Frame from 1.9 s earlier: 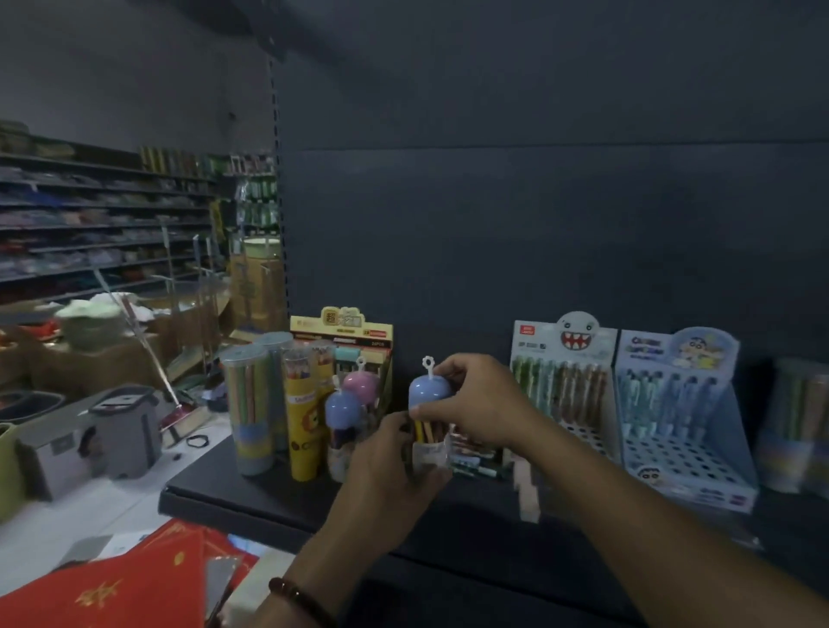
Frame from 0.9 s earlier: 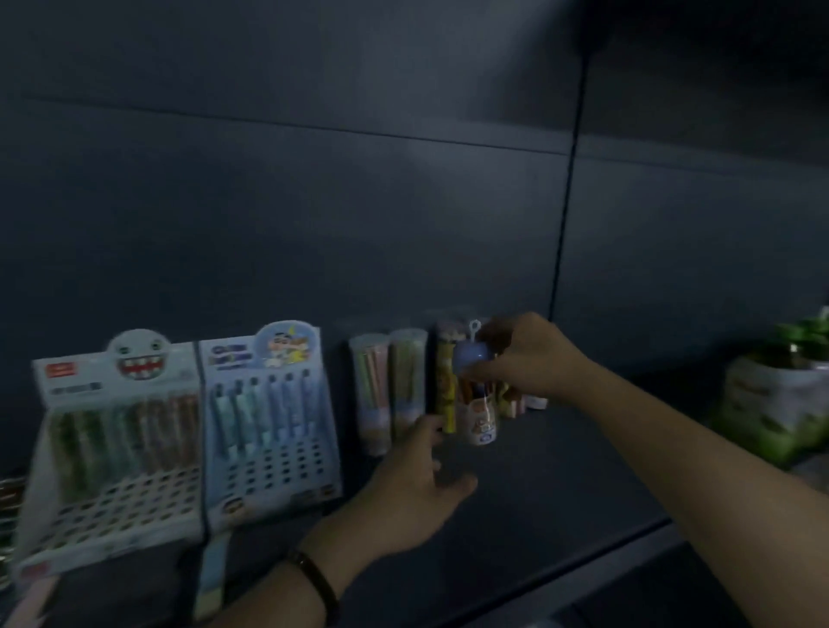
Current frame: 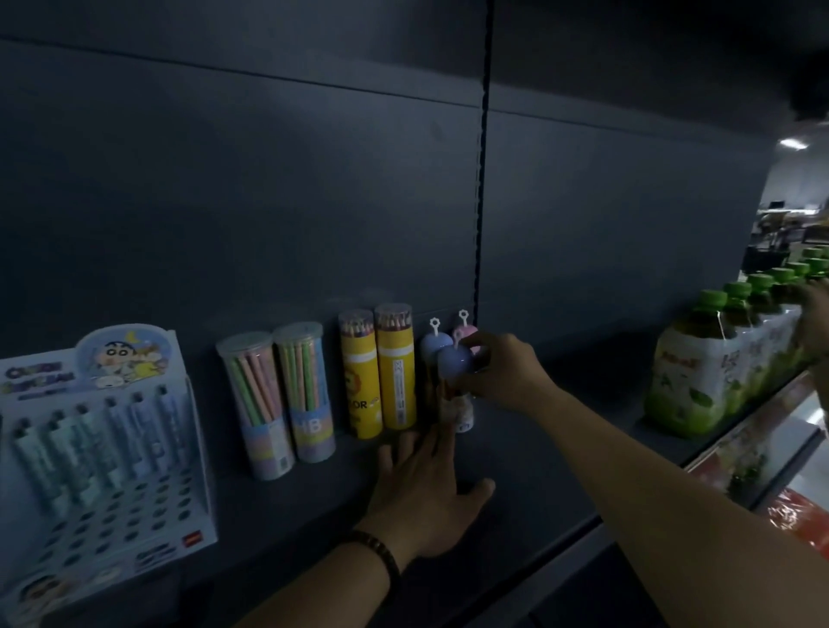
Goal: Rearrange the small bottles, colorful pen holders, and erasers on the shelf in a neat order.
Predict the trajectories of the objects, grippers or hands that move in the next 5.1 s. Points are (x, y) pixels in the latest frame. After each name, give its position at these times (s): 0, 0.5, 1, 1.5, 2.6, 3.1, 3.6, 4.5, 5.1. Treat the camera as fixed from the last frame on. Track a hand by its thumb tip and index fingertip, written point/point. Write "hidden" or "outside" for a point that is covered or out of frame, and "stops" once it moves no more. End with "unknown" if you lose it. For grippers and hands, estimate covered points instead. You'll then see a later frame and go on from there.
small bottle with pink domed cap: outside outside outside outside outside (69, 447) (473, 383) (489, 379) (489, 377)
left hand: (490, 474)/(454, 407) (434, 470)/(431, 450) outside unknown
right hand: (456, 383)/(461, 355) (450, 360)/(466, 353) outside unknown

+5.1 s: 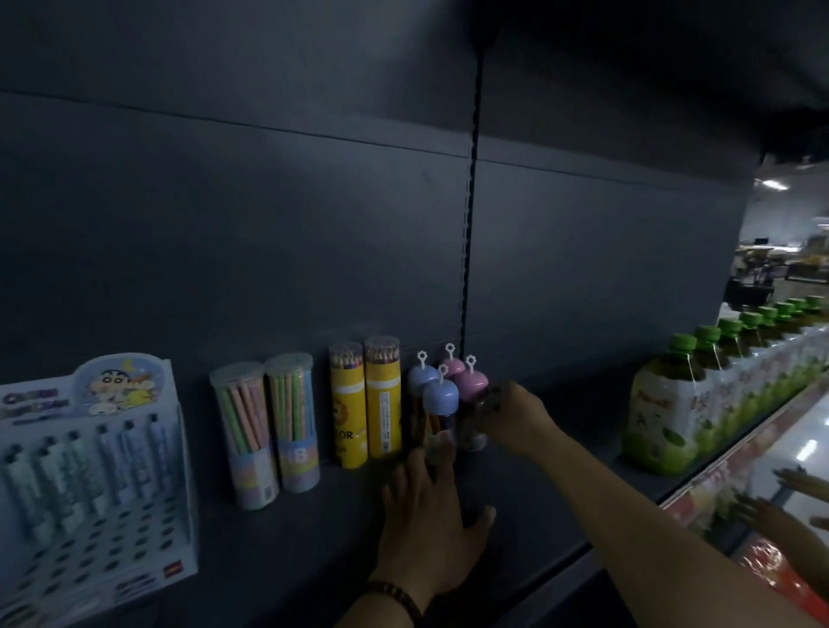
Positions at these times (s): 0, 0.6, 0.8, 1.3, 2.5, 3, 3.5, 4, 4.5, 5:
small bottle with blue domed cap: hidden hidden hidden hidden outside (396, 444) (466, 443) (463, 442) (459, 449) (459, 449)
left hand: (493, 502)/(449, 429) outside outside unknown
right hand: (472, 417)/(482, 414) outside outside unknown

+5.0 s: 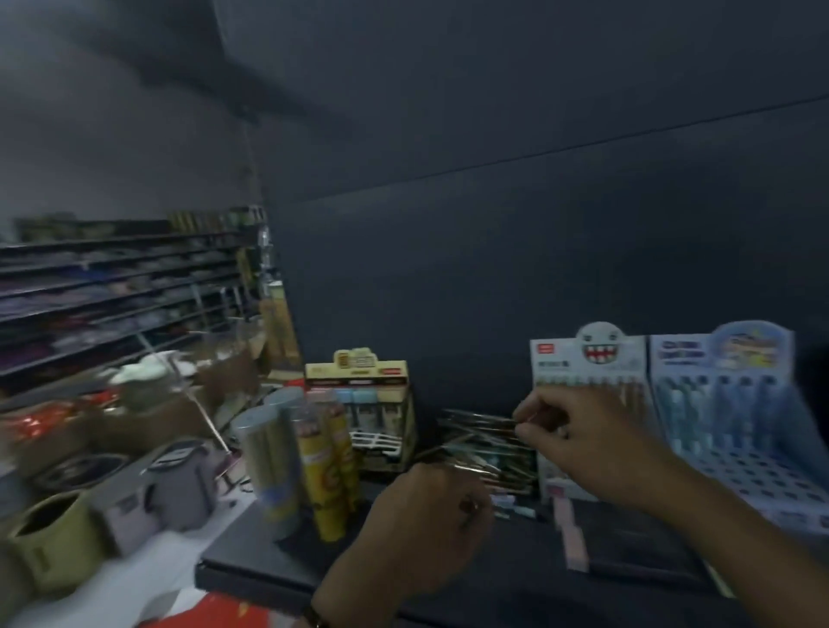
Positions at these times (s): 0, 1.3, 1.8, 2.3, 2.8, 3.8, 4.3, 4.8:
slim yellow colored pencil tube: (342, 453) (384, 417) (635, 393) outside outside outside outside outside
left hand: (494, 501)/(491, 503) (383, 483)/(387, 460) (652, 420)/(652, 398) outside outside outside outside (370, 499)/(370, 509)
right hand: (515, 428)/(519, 429) (373, 379)/(376, 352) (622, 324)/(622, 304) outside outside outside (771, 360)/(766, 353) (367, 425)/(354, 402)

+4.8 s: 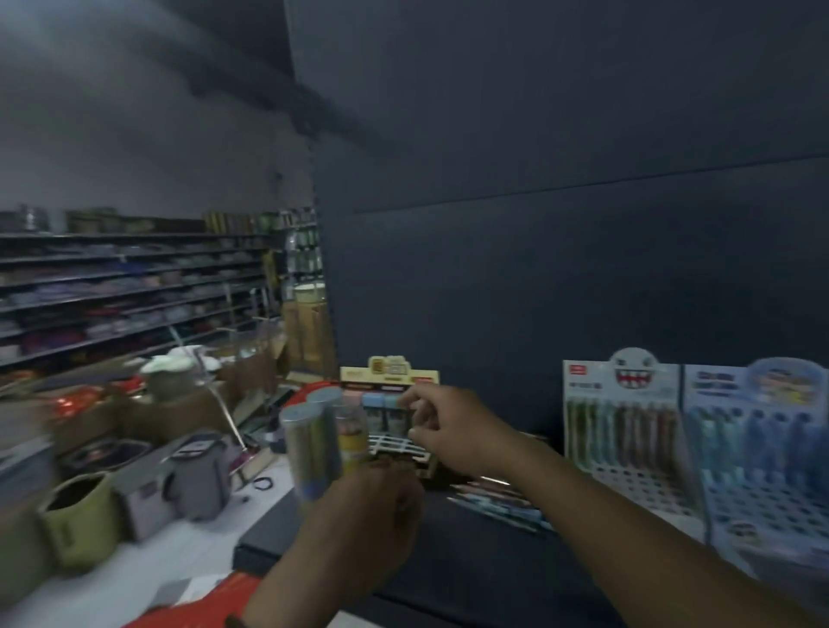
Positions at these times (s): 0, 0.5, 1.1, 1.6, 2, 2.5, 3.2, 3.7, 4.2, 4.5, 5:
slim yellow colored pencil tube: hidden hidden (389, 429) (517, 425) (747, 453) outside outside outside outside stops
left hand: (416, 497)/(414, 506) (378, 492)/(384, 487) (395, 491)/(400, 485) (527, 447)/(502, 421) (772, 472)/(768, 461) outside outside outside outside (653, 509)/(641, 505) (371, 512)/(353, 519)
right hand: (412, 428)/(399, 406) (394, 416)/(331, 397) (391, 402)/(394, 385) (497, 366)/(516, 348) (742, 366)/(762, 357) outside outside outside outside (577, 386)/(570, 382) (354, 444)/(341, 390)

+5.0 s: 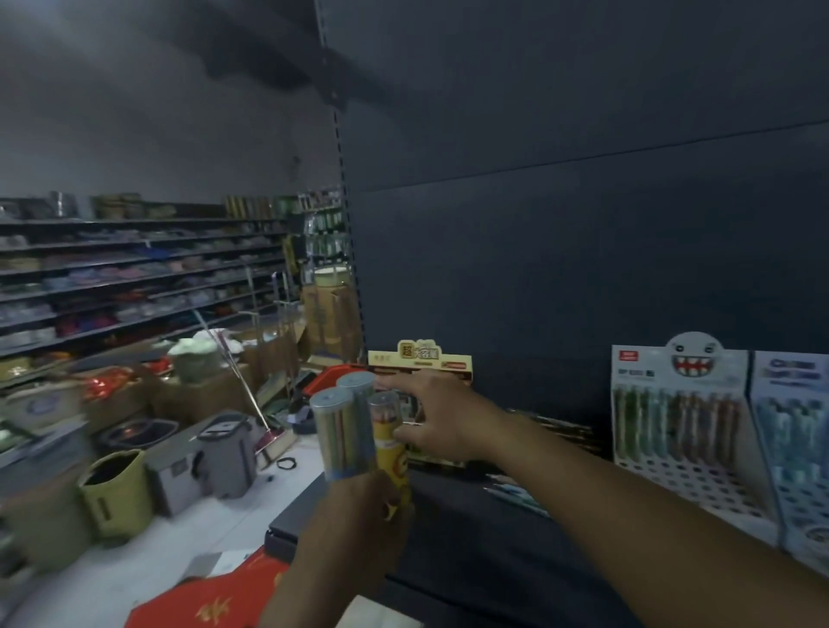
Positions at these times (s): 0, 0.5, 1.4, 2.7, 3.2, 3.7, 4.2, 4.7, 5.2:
yellow colored pencil tube with lion print: (390, 453) (395, 450) (706, 400) outside outside outside outside stops
left hand: (410, 503)/(391, 511) (394, 483)/(384, 467) (709, 449)/(711, 408) outside outside outside outside (594, 505)/(587, 520) (366, 479)/(363, 479)
right hand: (392, 432)/(376, 375) (386, 421)/(378, 387) (699, 346)/(704, 307) outside outside outside outside (647, 461)/(648, 467) (380, 423)/(375, 370)

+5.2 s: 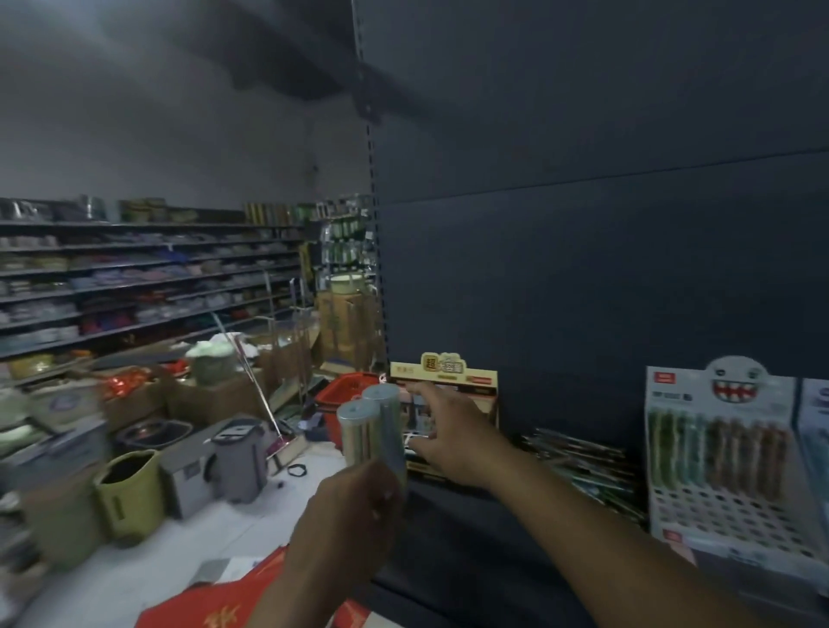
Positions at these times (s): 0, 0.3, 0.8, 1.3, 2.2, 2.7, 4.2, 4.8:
clear tube of pastel pencils: (387, 438) (387, 438) (415, 428) (531, 421) outside outside outside hidden
left hand: (396, 497)/(392, 497) (394, 490)/(390, 484) (396, 492)/(394, 486) (559, 434)/(522, 385) outside outside outside (428, 472)/(427, 481)
right hand: (407, 439)/(403, 384) (399, 437)/(364, 370) (397, 405)/(403, 372) (492, 381)/(529, 342) outside outside outside (463, 516)/(471, 488)

